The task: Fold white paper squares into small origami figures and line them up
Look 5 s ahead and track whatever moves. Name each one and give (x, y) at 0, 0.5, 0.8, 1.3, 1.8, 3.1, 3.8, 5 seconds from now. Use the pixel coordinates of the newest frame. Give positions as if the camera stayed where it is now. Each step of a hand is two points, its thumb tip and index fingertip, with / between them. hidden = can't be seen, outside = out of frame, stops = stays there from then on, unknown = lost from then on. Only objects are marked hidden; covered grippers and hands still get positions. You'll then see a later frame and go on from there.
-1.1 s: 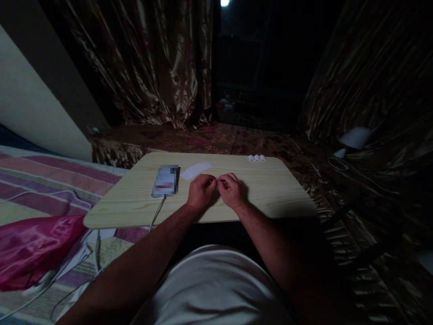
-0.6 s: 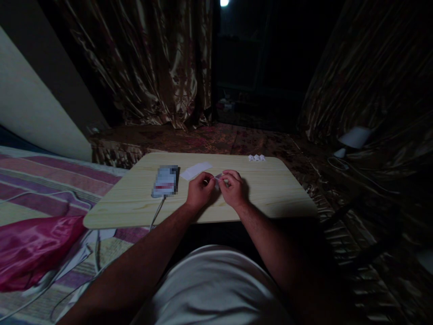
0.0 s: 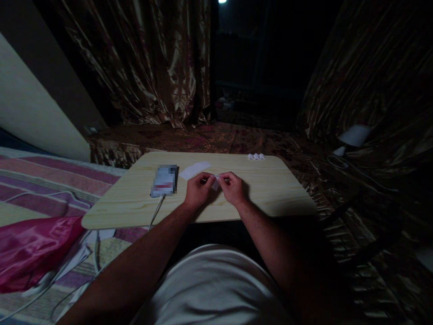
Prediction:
left hand: (214, 178)/(215, 178) (213, 177)/(213, 179) (214, 178)/(214, 179) (214, 179)/(214, 180) (216, 181)/(214, 183) (213, 179)/(211, 182) (215, 181)/(211, 183) (220, 187)/(216, 189)

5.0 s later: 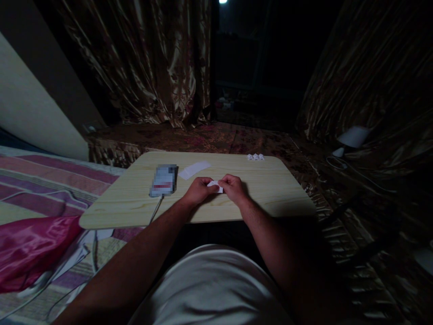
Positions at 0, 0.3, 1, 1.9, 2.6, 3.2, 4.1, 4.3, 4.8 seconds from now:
small folded white origami paper: (215, 186) (215, 186) (214, 179) (215, 177) stops
left hand: (219, 187)/(216, 189) (219, 187)/(215, 190) (216, 183)/(212, 177) (213, 179)/(211, 181) stops
right hand: (219, 182)/(222, 186) (219, 183)/(221, 186) (223, 178)/(224, 179) (223, 177)/(224, 177) (221, 179)/(221, 180) (220, 181)/(221, 182) (219, 184)/(220, 185) stops

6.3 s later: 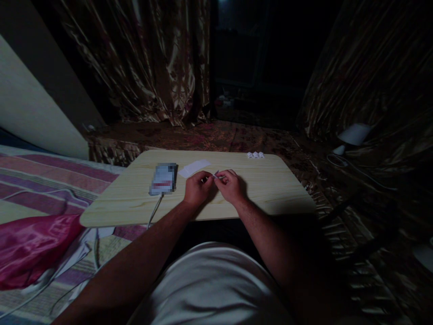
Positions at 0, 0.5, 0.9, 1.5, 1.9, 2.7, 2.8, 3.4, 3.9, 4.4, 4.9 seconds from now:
small folded white origami paper: (216, 175) (216, 177) (215, 176) (215, 181) stops

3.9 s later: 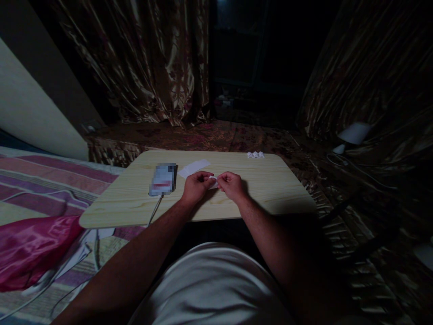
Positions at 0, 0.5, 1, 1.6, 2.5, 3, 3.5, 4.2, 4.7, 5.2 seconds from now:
left hand: (216, 179)/(213, 177) (214, 179)/(211, 181) (213, 180)/(211, 180) (219, 183)/(216, 182) (215, 182)/(212, 184) (216, 183)/(212, 184) (217, 184)/(215, 185) (218, 186)/(215, 187) (215, 181)/(213, 182) (214, 181)/(213, 182)

